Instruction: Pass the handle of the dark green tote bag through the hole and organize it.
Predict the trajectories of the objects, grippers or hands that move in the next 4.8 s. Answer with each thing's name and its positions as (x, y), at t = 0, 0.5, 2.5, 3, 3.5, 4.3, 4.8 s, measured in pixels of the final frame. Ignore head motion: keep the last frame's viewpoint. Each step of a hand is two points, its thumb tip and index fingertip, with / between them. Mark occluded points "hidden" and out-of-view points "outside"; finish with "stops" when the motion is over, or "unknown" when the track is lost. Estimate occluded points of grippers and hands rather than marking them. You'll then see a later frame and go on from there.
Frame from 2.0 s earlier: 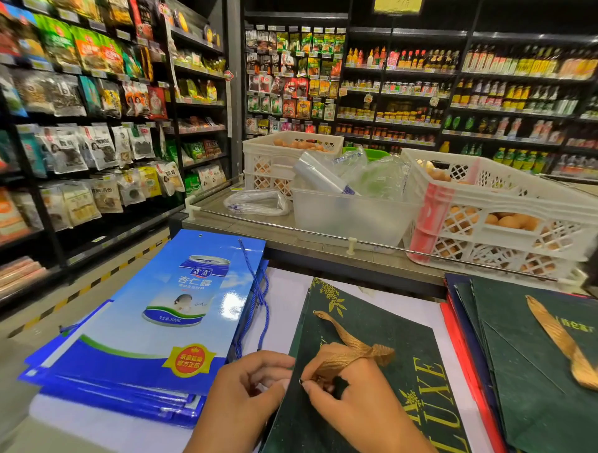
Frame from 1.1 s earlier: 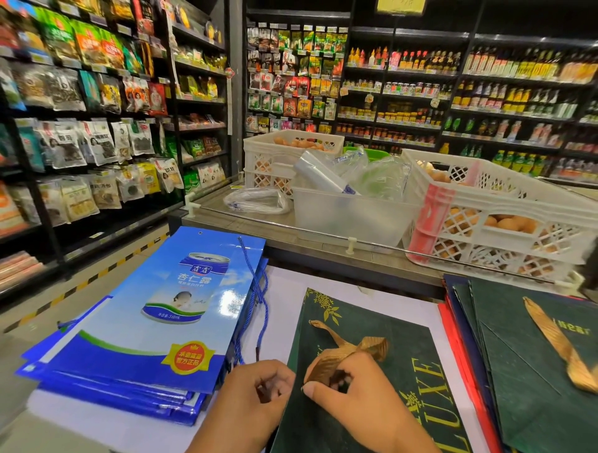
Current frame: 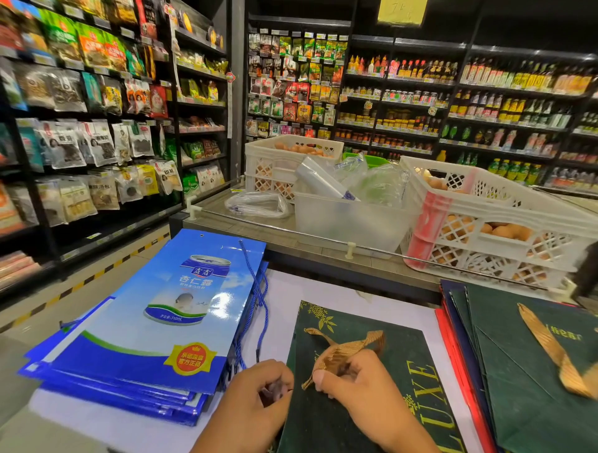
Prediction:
dark green tote bag with gold ribbon handles: (374, 385) (371, 385) hidden hidden hidden (366, 369) (361, 379)

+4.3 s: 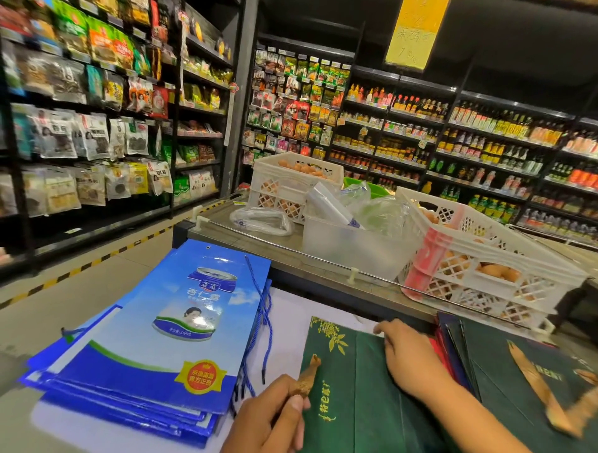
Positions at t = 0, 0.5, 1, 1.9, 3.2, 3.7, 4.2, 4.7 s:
dark green tote bag with gold ribbon handles: (374, 397) (373, 408) (375, 407) (383, 410) (384, 413) (383, 413) (370, 400) (380, 406)
left hand: (303, 396)/(313, 409) (303, 388)/(311, 410) (315, 407)/(315, 403) (318, 418)/(313, 421) (303, 404)/(309, 399) (312, 425)/(305, 387) (303, 413)/(293, 375) (296, 419)/(302, 396)
right hand: (390, 342)/(372, 334) (314, 400)/(302, 366) (325, 354)/(315, 360) (336, 366)/(342, 373) (316, 394)/(319, 398) (330, 380)/(319, 373) (322, 395)/(321, 395) (317, 399)/(318, 401)

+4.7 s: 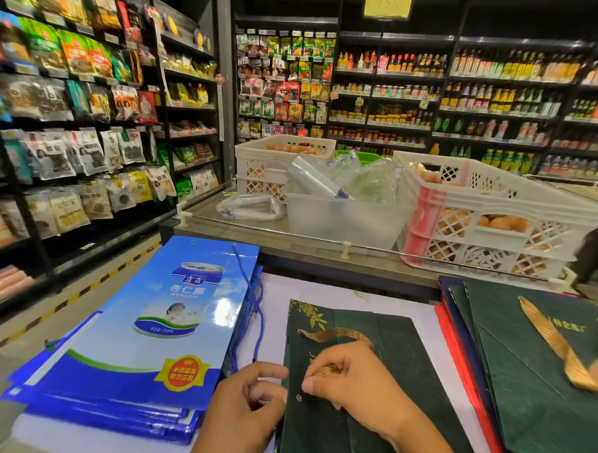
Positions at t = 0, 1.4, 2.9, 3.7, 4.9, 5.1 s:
left hand: (284, 405)/(288, 381) (284, 394)/(300, 395) (296, 395)/(290, 406) (296, 404)/(300, 397) (298, 417)/(304, 397) (295, 408)/(301, 402)
right hand: (302, 382)/(303, 384) (314, 370)/(304, 370) (306, 389)/(297, 390) (303, 393)/(299, 392) (308, 394)/(305, 393) (303, 407)/(304, 401)

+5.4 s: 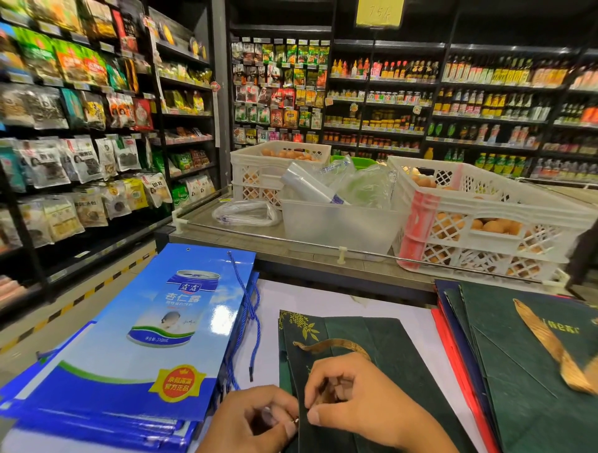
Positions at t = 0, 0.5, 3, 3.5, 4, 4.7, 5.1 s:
dark green tote bag with gold ribbon handles: (370, 388) (370, 389) hidden (538, 384) (551, 389) (560, 389) (559, 397)
left hand: (296, 418)/(303, 411) (288, 418)/(290, 421) unknown

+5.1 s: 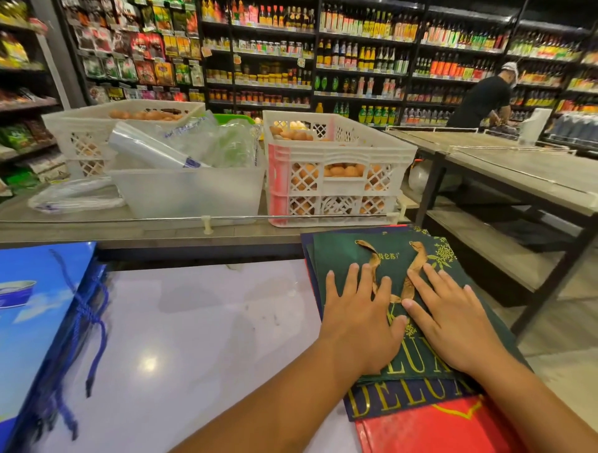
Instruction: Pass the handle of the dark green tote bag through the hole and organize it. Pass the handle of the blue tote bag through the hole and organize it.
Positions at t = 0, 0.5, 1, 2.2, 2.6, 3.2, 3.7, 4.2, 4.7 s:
dark green tote bag with gold ribbon handles: (404, 304) (409, 295) (396, 283) stops
blue tote bag with blue cord handles: (23, 332) (23, 332) outside (181, 379) (205, 372) (224, 374) (244, 372) (241, 371) (245, 379)
left hand: (401, 313)/(385, 273) (387, 307)/(382, 261) (20, 351)/(27, 340) (145, 435)/(165, 431) (136, 380)/(146, 342) (123, 391)/(147, 370) (107, 387)/(117, 367) (116, 373)/(109, 343) (127, 377)/(114, 348)
right hand: (410, 299)/(413, 266) (411, 293)/(417, 259) (214, 344)/(196, 286) (163, 377)/(161, 331) (169, 390)/(172, 339) (164, 328)/(154, 297) (194, 307)/(184, 298) (201, 283)/(193, 292) (196, 276)/(181, 275)

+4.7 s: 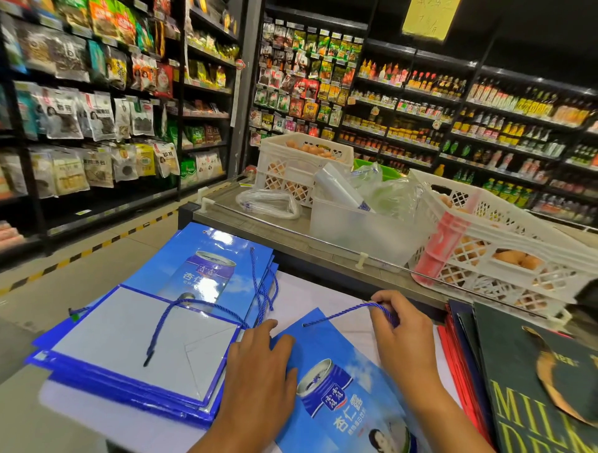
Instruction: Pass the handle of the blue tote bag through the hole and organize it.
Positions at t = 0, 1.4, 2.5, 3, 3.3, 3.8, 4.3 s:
blue tote bag with blue cord handles: (353, 415) (367, 445) (363, 379) (371, 382) stops
left hand: (307, 368)/(302, 339) (279, 364)/(262, 365) (278, 350)/(277, 324) (269, 364)/(281, 346) (270, 375)/(285, 346) (280, 370)/(286, 345) (276, 378)/(286, 349)
right hand: (375, 308)/(370, 304) (410, 400)/(405, 375) (330, 347)/(326, 361) (304, 366)/(301, 362) (300, 372)/(298, 364) (301, 369)/(301, 362) (290, 375)/(287, 371)

